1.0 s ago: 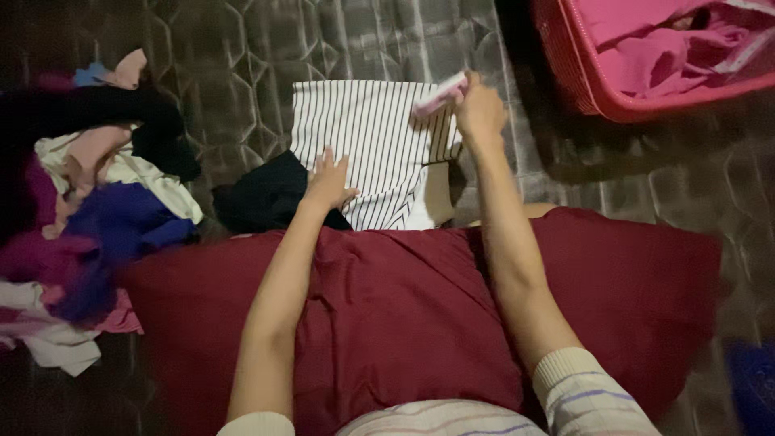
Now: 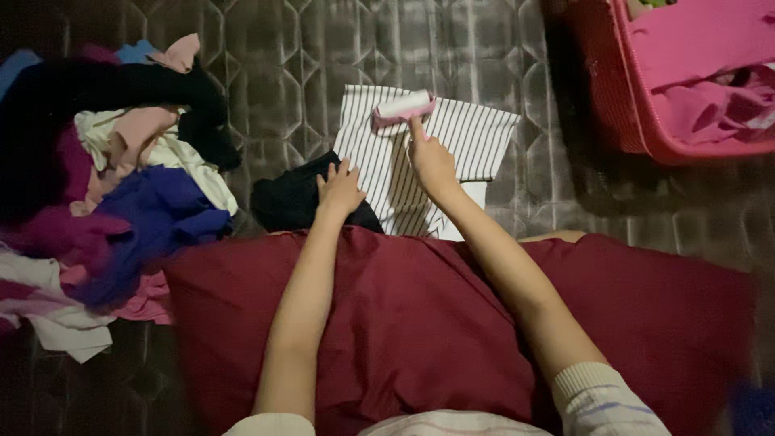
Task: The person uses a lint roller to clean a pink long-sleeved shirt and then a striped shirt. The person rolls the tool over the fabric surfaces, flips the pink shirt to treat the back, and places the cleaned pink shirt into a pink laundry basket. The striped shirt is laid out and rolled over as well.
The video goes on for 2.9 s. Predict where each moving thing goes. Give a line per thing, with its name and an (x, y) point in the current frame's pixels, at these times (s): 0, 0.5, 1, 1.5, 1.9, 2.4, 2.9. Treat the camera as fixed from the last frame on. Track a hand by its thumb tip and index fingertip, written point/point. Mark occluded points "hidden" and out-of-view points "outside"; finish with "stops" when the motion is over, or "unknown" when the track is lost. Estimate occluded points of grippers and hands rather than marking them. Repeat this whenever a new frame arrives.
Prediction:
pink lint roller: (406, 110) (395, 114) (380, 117) (375, 118) (382, 136) (367, 95) (362, 145)
left hand: (364, 196)/(355, 170) (340, 169)/(330, 156) (344, 169)/(334, 165) (358, 168)/(345, 164) (359, 169)/(350, 169) (360, 184)/(352, 177) (349, 181)/(339, 176)
right hand: (413, 145)/(414, 120) (407, 165)/(406, 126) (394, 165)/(393, 126) (381, 173)/(384, 128) (395, 174)/(398, 139) (380, 150)/(377, 105) (370, 185)/(368, 145)

